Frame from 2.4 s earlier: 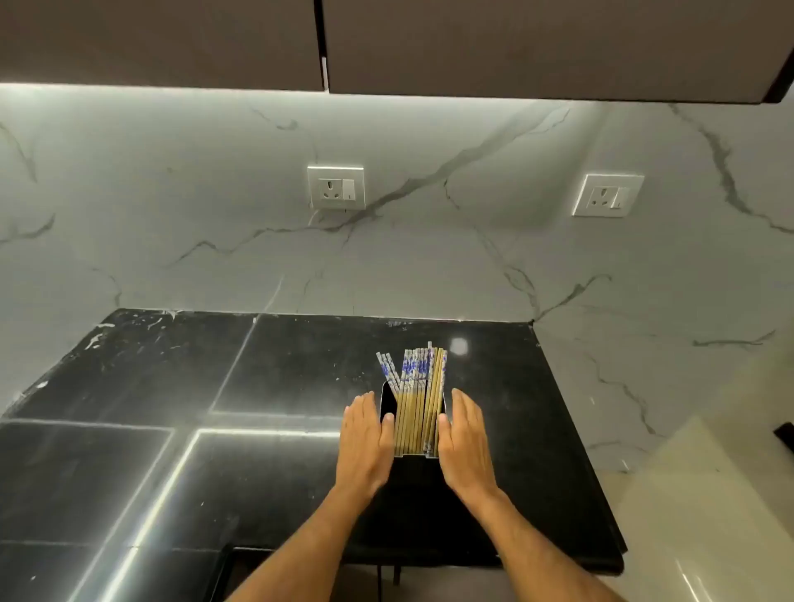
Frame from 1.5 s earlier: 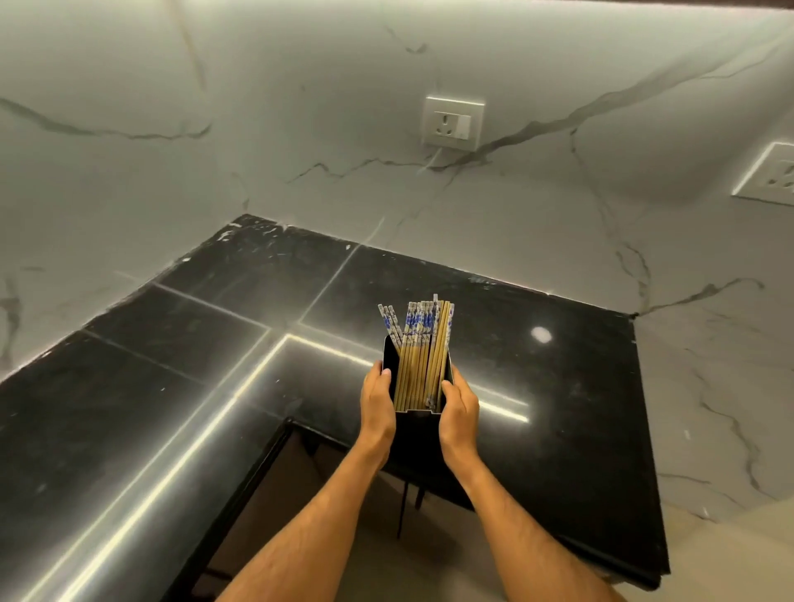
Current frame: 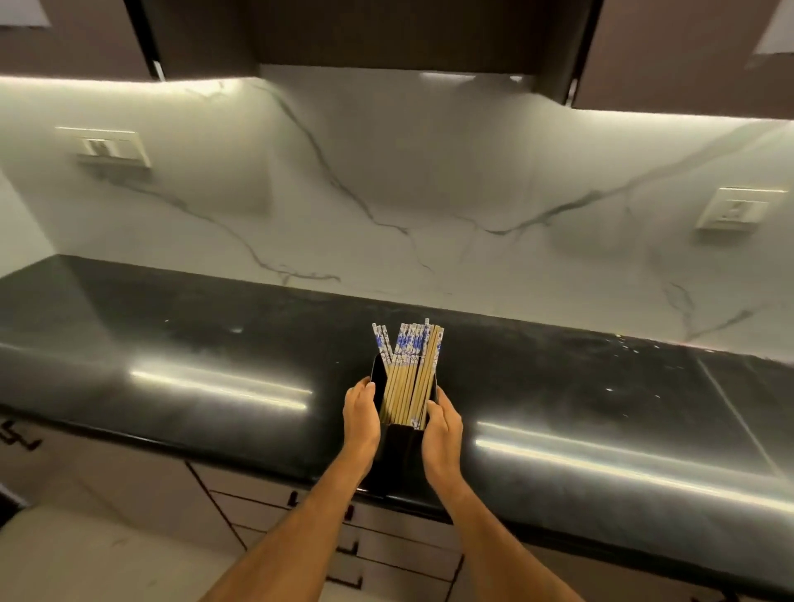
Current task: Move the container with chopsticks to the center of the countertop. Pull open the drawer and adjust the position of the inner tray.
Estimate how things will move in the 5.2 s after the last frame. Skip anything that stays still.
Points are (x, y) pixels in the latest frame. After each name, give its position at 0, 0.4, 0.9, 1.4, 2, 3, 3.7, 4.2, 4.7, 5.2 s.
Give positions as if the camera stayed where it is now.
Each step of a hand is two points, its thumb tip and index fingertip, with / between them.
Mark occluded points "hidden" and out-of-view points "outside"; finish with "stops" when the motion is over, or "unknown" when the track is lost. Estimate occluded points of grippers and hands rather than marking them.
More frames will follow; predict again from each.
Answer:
black chopstick container: (401, 425) (357, 398) (352, 388) (345, 384) stops
brown drawer with white interior: (325, 511) (325, 511) (325, 511) (325, 511) (325, 511) (329, 507) (316, 546) (305, 596) outside outside
left hand: (370, 385)/(378, 387) (331, 367)/(342, 371) (329, 353)/(338, 353) (308, 362)/(314, 354) (269, 476)/(281, 458) (304, 521)/(315, 501) outside outside outside outside
right hand: (430, 402)/(415, 383) (379, 376)/(364, 363) (370, 363)/(369, 354) (369, 378)/(383, 369) (329, 495)/(343, 475) (323, 524)/(325, 511) outside outside outside outside

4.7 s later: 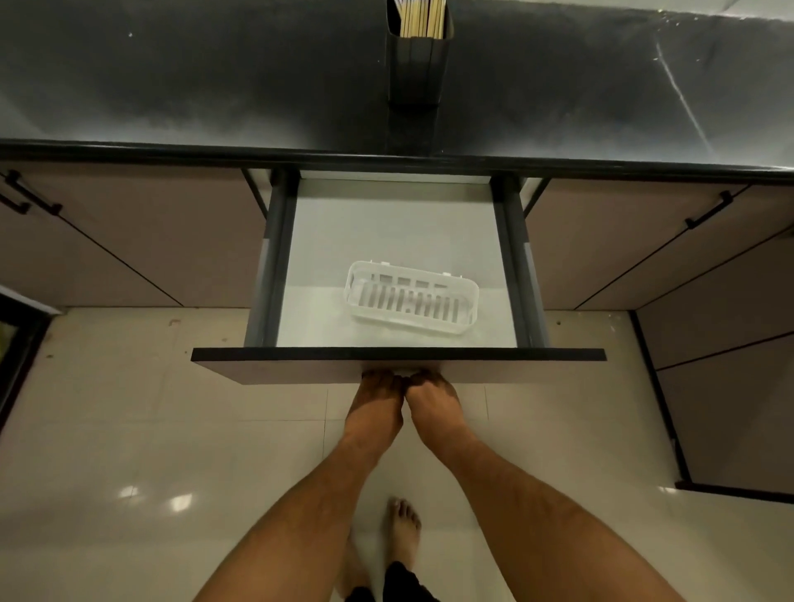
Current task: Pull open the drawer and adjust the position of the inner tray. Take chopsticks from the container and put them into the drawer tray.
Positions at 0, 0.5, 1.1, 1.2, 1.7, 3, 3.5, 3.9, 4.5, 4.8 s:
brown drawer with white interior: (397, 292) (400, 294) (425, 207) stops
left hand: (394, 404)/(401, 372) (401, 425)/(405, 410) (391, 346)/(393, 336) (384, 327)/(385, 316) (361, 289)/(361, 280) (346, 304)/(341, 302) (390, 158)/(374, 130) (416, 8)/outside outside outside
right hand: (413, 399)/(406, 379) (420, 426)/(412, 409) (439, 358)/(446, 341) (444, 337)/(451, 321) (478, 302)/(469, 297) (466, 305)/(469, 286) (465, 163)/(485, 134) (455, 17)/outside outside outside

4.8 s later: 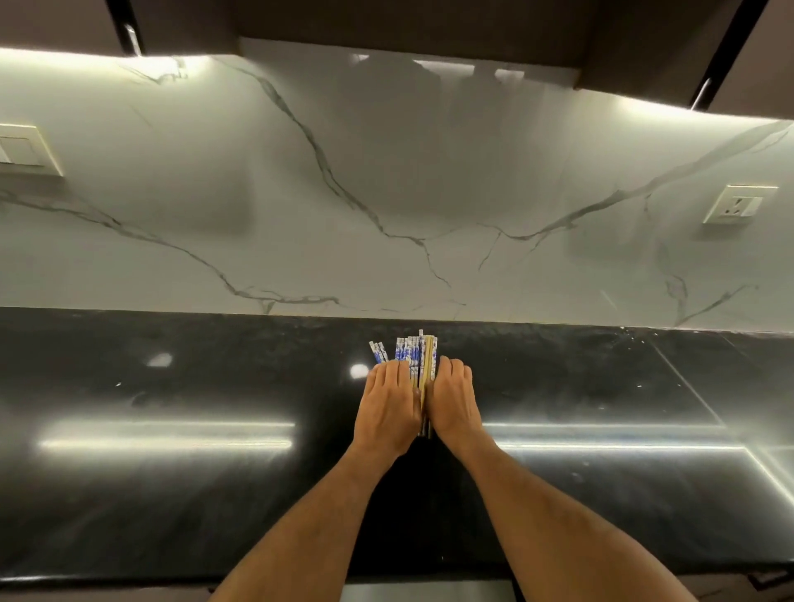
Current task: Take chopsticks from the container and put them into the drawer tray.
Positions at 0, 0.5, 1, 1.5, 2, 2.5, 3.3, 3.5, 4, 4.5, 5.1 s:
bunch of wooden chopsticks with blue-white tops: hidden (427, 372) (430, 376) (437, 370) (446, 376) (452, 416) (455, 428) (452, 428) (448, 428) (442, 434) (433, 413)
left hand: (425, 386)/(410, 372) (421, 378)/(413, 365) (425, 386)/(413, 367) (426, 361)/(420, 344) (450, 383)/(461, 394) (450, 442)/(463, 451) (443, 470)/(456, 476) (440, 469)/(454, 473) (435, 464)/(451, 470) (423, 470)/(438, 476) (425, 442)/(433, 443)
right hand: (418, 373)/(433, 366) (419, 367)/(430, 363) (422, 363)/(427, 362) (439, 332)/(438, 338) (449, 321)/(441, 326) (466, 334)/(471, 341) (485, 326)/(491, 324) (486, 328)/(490, 329) (469, 338)/(480, 331) (521, 285)/(509, 284) (441, 355)/(451, 370)

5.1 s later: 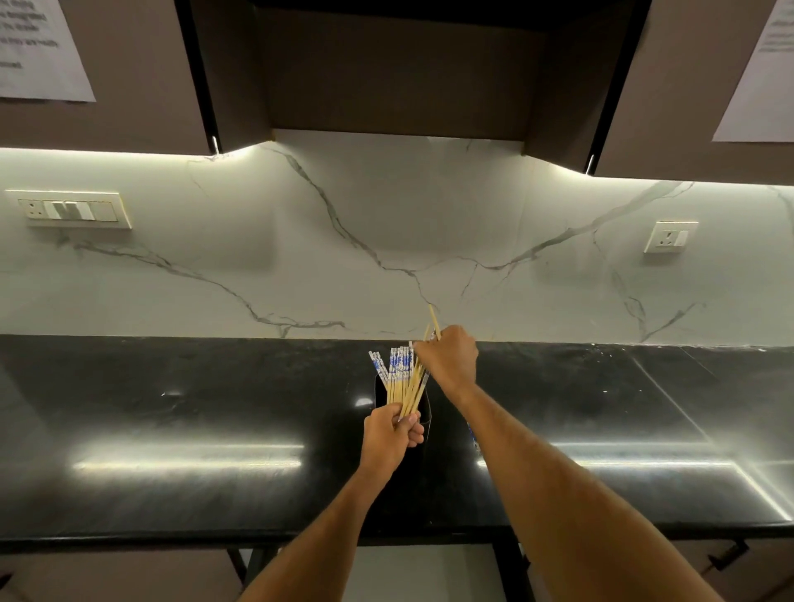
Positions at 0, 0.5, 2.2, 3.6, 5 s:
bunch of wooden chopsticks with blue-white tops: (416, 391) (416, 391) (405, 393) (421, 416) (424, 497)
left hand: (411, 416)/(417, 417) (411, 420)/(415, 419) (401, 385)/(410, 387) (434, 417)/(441, 416) (427, 506)/(435, 509)
right hand: (420, 347)/(426, 356) (438, 330)/(431, 342) (396, 438)/(404, 430) (420, 359)/(420, 326) (441, 430)/(439, 405)

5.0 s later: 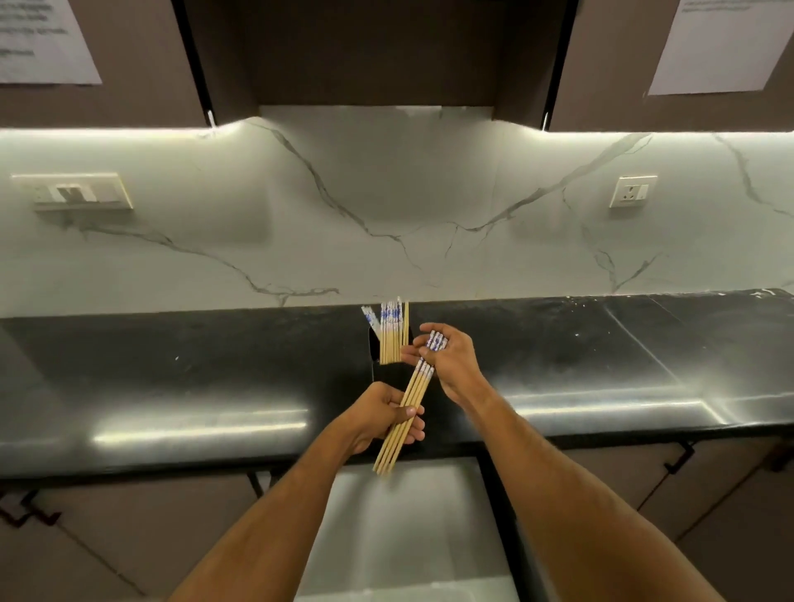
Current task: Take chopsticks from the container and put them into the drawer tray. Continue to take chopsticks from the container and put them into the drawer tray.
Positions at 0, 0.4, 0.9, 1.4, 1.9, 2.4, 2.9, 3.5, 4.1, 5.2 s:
clear slotted plastic tray: (403, 595) (403, 595) (403, 595) (403, 595) (403, 595) (403, 595) (403, 595) outside outside hidden
bunch of wooden chopsticks with blue-white tops: (411, 402) (395, 491) outside outside outside outside outside outside outside hidden
left hand: (413, 410)/(420, 414) (389, 504)/(388, 511) outside outside outside outside outside outside outside (385, 346)/(382, 343)
right hand: (423, 351)/(420, 332) (424, 444)/(436, 412) outside outside outside outside outside (487, 589)/outside (477, 581)/outside (413, 354)/(410, 348)

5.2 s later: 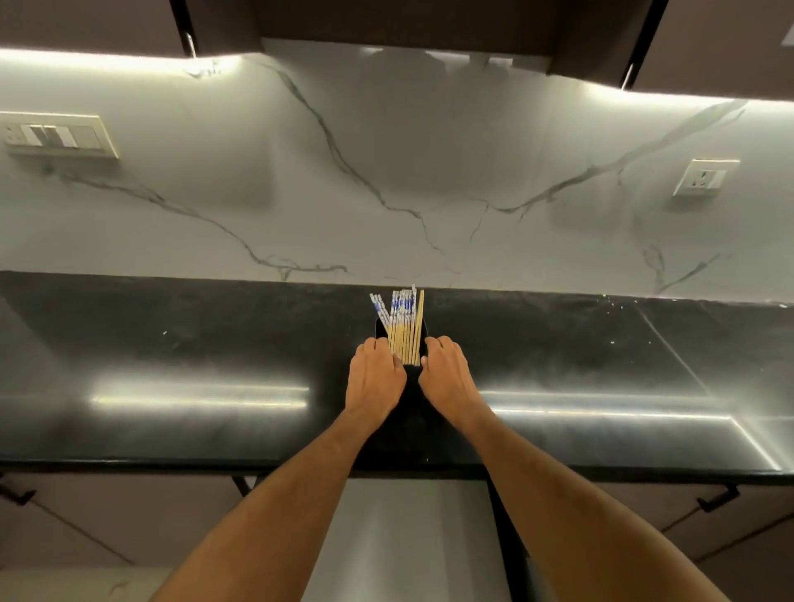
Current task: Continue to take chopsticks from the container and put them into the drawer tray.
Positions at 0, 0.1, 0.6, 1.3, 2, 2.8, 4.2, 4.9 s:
bunch of wooden chopsticks with blue-white tops: hidden hidden (402, 320) (403, 319) (406, 323) (408, 309) (451, 330) (460, 350)
left hand: (393, 350)/(390, 344) (392, 340)/(390, 338) (392, 319)/(392, 323) (397, 323)/(398, 323) (394, 323)/(398, 323) (399, 307)/(395, 295) (447, 357)/(461, 359) (455, 377)/(464, 375)
right hand: (426, 361)/(422, 353) (411, 347)/(414, 348) (407, 326)/(400, 331) (398, 314)/(392, 324) (406, 322)/(394, 329) (399, 300)/(401, 295) (451, 298)/(464, 242) (472, 299)/(469, 286)

